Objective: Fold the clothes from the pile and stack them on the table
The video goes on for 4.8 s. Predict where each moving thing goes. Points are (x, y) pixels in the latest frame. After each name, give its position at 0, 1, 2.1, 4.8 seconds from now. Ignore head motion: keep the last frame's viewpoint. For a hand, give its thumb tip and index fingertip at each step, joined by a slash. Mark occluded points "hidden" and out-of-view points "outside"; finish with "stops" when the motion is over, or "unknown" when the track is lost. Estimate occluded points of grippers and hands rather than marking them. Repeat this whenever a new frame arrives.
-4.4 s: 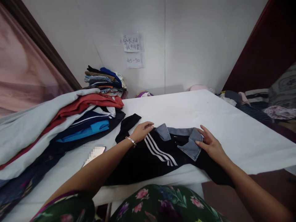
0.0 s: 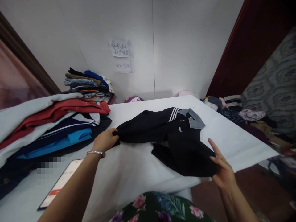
black long-sleeved shirt with white stripes and grey collar: (166, 134) (154, 138) (148, 135) (145, 127)
left hand: (118, 136)/(119, 134) (123, 126)/(119, 124) (130, 75)/(128, 75) (112, 131)/(109, 130)
right hand: (210, 156)/(208, 140) (176, 146)/(178, 135) (176, 144)/(175, 139) (180, 100)/(180, 97)

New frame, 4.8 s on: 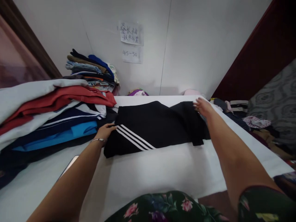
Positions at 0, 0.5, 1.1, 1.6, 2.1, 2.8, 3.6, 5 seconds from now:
black long-sleeved shirt with white stripes and grey collar: (155, 126) (153, 125) (153, 125) (156, 126) (156, 134) (160, 139) (158, 141) (158, 139)
left hand: (119, 127)/(115, 125) (116, 139)/(107, 135) (115, 139)/(107, 133) (112, 135)/(105, 131) unknown
right hand: (197, 101)/(196, 97) (189, 133)/(191, 124) (205, 106)/(202, 106) (212, 129)/(211, 132) (215, 141)/(215, 143) (215, 144)/(215, 145) (211, 141)/(211, 143) (200, 138)/(199, 138)

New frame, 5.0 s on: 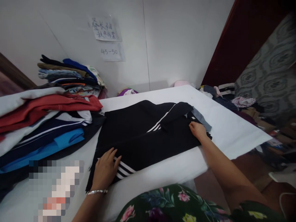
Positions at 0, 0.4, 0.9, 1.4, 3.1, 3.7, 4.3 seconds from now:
black long-sleeved shirt with white stripes and grey collar: (149, 134) (148, 134) (148, 136) (147, 136) (154, 130) (150, 134) (145, 136)
right hand: (190, 125)/(189, 126) (191, 124)/(190, 126) (173, 131)/(171, 128) (173, 130)/(172, 127) (169, 132)/(169, 125) (171, 132)/(172, 128) (182, 137)/(182, 134)

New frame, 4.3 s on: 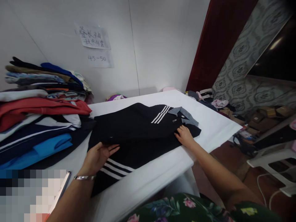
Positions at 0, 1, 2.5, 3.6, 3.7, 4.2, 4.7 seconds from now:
black long-sleeved shirt with white stripes and grey collar: (141, 134) (138, 135) (146, 139) (149, 136) (149, 136) (149, 138) (149, 140)
right hand: (175, 133)/(175, 131) (188, 128)/(185, 120) (146, 147)/(143, 138) stops

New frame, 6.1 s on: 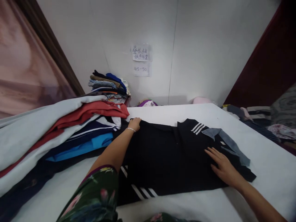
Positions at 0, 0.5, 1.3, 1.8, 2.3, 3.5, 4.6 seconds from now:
black long-sleeved shirt with white stripes and grey collar: (173, 157) (172, 158) (172, 162) (170, 160) (171, 159) (169, 160) (168, 162)
left hand: (138, 125)/(143, 120) (138, 124)/(140, 124) (135, 154)/(139, 155) (137, 156)/(139, 156) (136, 156)/(139, 156) (132, 157)/(135, 158) (134, 136)/(134, 133)
right hand: (210, 164)/(203, 152) (228, 159)/(217, 151) (291, 168)/(274, 159) (200, 131)/(197, 128) unknown

